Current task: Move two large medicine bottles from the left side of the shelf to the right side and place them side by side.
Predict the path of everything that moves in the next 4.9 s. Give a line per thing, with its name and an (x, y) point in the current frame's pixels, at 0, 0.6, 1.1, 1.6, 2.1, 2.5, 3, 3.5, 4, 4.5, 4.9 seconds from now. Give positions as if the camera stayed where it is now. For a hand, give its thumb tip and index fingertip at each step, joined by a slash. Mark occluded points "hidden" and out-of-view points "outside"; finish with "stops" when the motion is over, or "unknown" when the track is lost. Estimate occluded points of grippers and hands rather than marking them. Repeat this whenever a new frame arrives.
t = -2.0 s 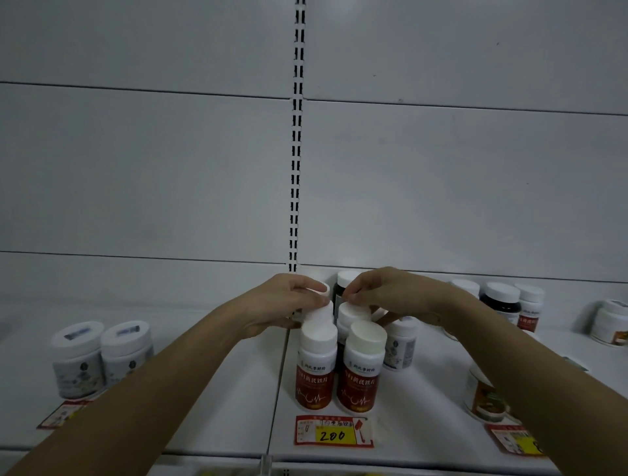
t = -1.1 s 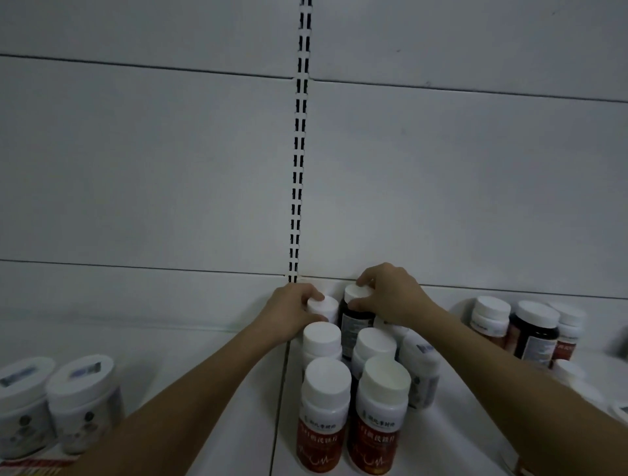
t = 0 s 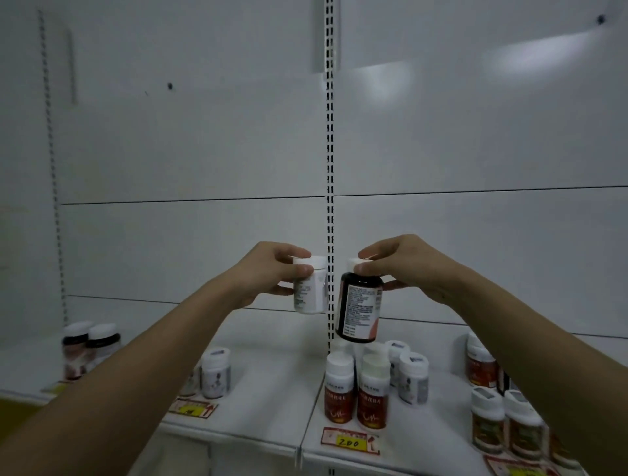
white medicine bottle with plain cap: (310, 285) (141, 331) outside (16, 311) (48, 291) (76, 298) (89, 296) (81, 278) (76, 271) (80, 274) (101, 292)
dark bottle with pink label and white cap: (360, 302) (180, 347) (15, 342) (62, 293) (93, 286) (102, 308) (98, 331) (107, 326) stops
left hand: (308, 271)/(311, 258) (136, 314)/(150, 295) outside (7, 299)/(23, 285) (40, 284)/(49, 272) (71, 292)/(82, 282) (85, 289)/(96, 280) (76, 270)/(88, 263) (63, 276)/(83, 261) (66, 285)/(89, 263) (93, 311)/(110, 283)
right hand: (356, 268)/(358, 257) (183, 297)/(221, 305) (47, 295)/(64, 300) (69, 267)/(80, 268) (89, 264)/(105, 265) (97, 290)/(112, 288) (91, 319)/(106, 312) (76, 281)/(96, 275) (81, 279)/(83, 276) (81, 264)/(95, 259) (101, 270)/(125, 264)

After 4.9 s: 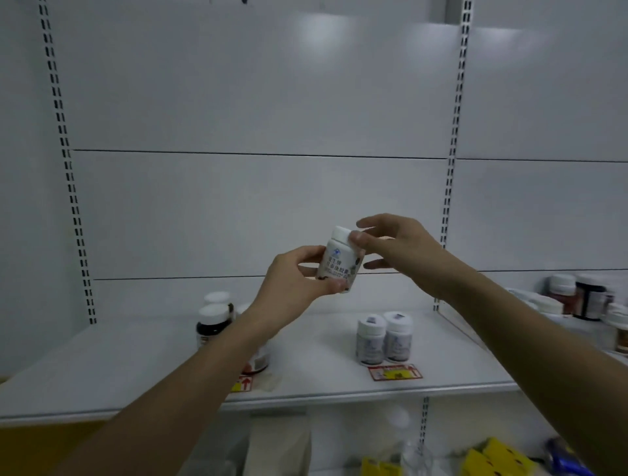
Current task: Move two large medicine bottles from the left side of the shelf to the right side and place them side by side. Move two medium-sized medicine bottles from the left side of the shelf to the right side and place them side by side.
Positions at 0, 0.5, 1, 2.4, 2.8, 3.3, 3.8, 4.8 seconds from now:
white medicine bottle with plain cap: (341, 259) (378, 270) (361, 286) (362, 312) stops
white medicine bottle with cap sticker: hidden hidden hidden hidden hidden (514, 294) (514, 294) (536, 249)
white medicine bottle with cap sticker: hidden hidden hidden hidden hidden (546, 311) (546, 311) (571, 261)
left hand: (347, 282)/(334, 249) (378, 287)/(367, 258) (335, 330)/(329, 321) (339, 342)/(333, 331) (406, 277)/(405, 271) (555, 269)/(556, 266) (516, 278)/(524, 272) (536, 247)/(531, 234)
right hand: (352, 232)/(352, 225) (391, 246)/(384, 243) (364, 272)/(364, 267) (364, 294)/(361, 293) (464, 266)/(461, 275) (625, 262)/(618, 269) (553, 287)/(548, 283) (567, 257)/(549, 246)

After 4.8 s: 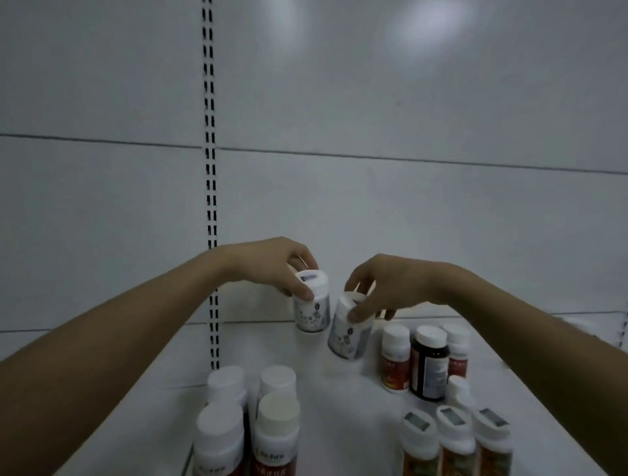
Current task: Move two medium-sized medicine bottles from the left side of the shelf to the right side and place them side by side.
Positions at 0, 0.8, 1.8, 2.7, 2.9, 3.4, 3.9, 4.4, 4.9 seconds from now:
white medicine bottle with cap sticker: (312, 301) (174, 269) hidden outside outside outside outside outside outside
white medicine bottle with cap sticker: (351, 326) (320, 321) hidden (4, 387) outside (15, 409) (20, 407) (11, 410) (11, 420)
left hand: (311, 298)/(318, 274) (174, 201)/(201, 204) unknown
right hand: (350, 317)/(346, 294) (328, 244)/(279, 238) unknown

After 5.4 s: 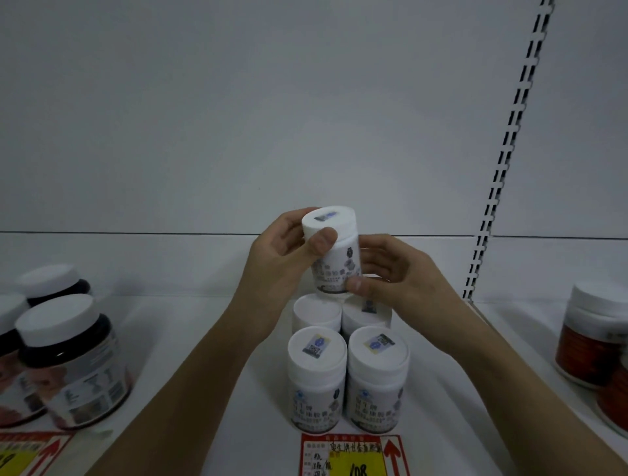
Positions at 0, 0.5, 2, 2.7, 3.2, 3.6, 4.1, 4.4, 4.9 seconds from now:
white medicine bottle with cap sticker: (333, 250) (301, 269) (318, 287) (318, 287) hidden hidden hidden hidden hidden
left hand: (329, 229)/(323, 210) (300, 265)/(299, 241) (291, 248)/(306, 265) outside outside outside outside outside outside
right hand: (352, 284)/(348, 246) (384, 285)/(375, 279) (388, 304)/(383, 302) outside unknown

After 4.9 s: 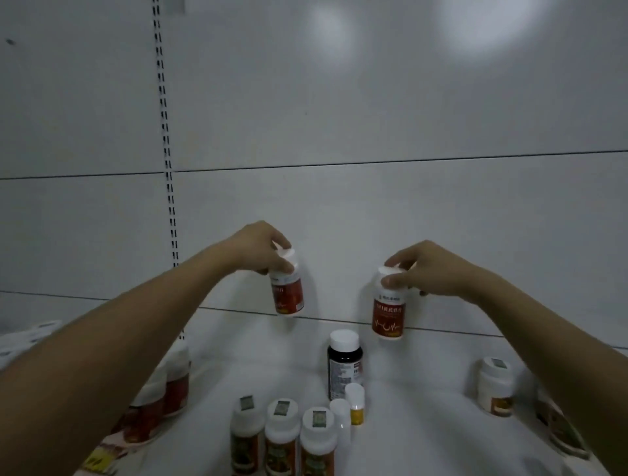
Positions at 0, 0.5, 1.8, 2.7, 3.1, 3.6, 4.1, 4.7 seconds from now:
white bottle with red label: (286, 284) (169, 296) (137, 273) (131, 282) (137, 281) (148, 266) (158, 276) (193, 299)
white bottle with red label: (390, 303) (248, 301) (173, 296) (164, 330) (161, 338) (169, 332) stops
left hand: (292, 268)/(289, 248) (179, 265)/(186, 247) (154, 243)/(146, 244) (146, 255)/(140, 253) (152, 254)/(147, 252) (151, 244)/(156, 237) (161, 284)/(171, 260) (153, 302)/(159, 297)
right hand: (383, 279)/(384, 270) (258, 270)/(251, 258) (170, 273)/(176, 265) (156, 325)/(177, 314) (154, 326)/(177, 314) (146, 283)/(162, 268) (154, 252)/(175, 242) (194, 270)/(205, 268)

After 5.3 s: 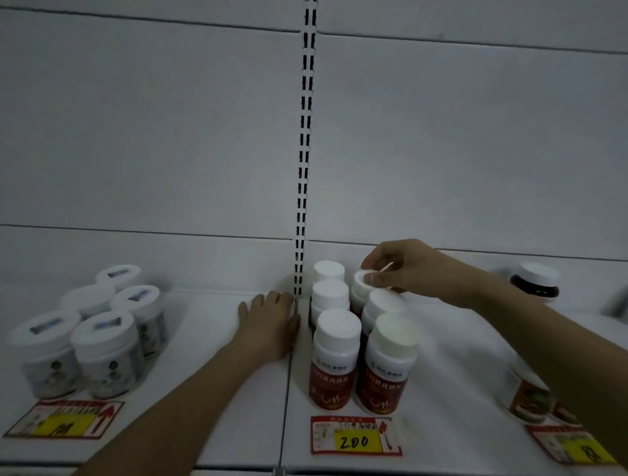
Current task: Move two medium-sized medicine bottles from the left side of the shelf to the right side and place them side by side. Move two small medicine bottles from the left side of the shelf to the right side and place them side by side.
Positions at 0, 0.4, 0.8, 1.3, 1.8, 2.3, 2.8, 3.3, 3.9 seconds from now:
small white bottle with yellow label: hidden hidden hidden hidden (597, 348) (574, 354) (601, 345) outside outside
small white bottle with yellow label: hidden hidden (567, 331) (567, 331) (567, 331) (571, 334) (610, 338) outside outside
left hand: (297, 311)/(291, 299) (295, 311)/(289, 300) (314, 213)/(312, 215) outside (605, 336)/(593, 321) (578, 340)/(578, 332) (608, 339)/(614, 331) outside outside
right hand: (364, 276)/(363, 269) (366, 267)/(363, 268) (487, 208)/(482, 231) outside outside (568, 332)/(546, 321) (614, 334)/(583, 321) outside outside

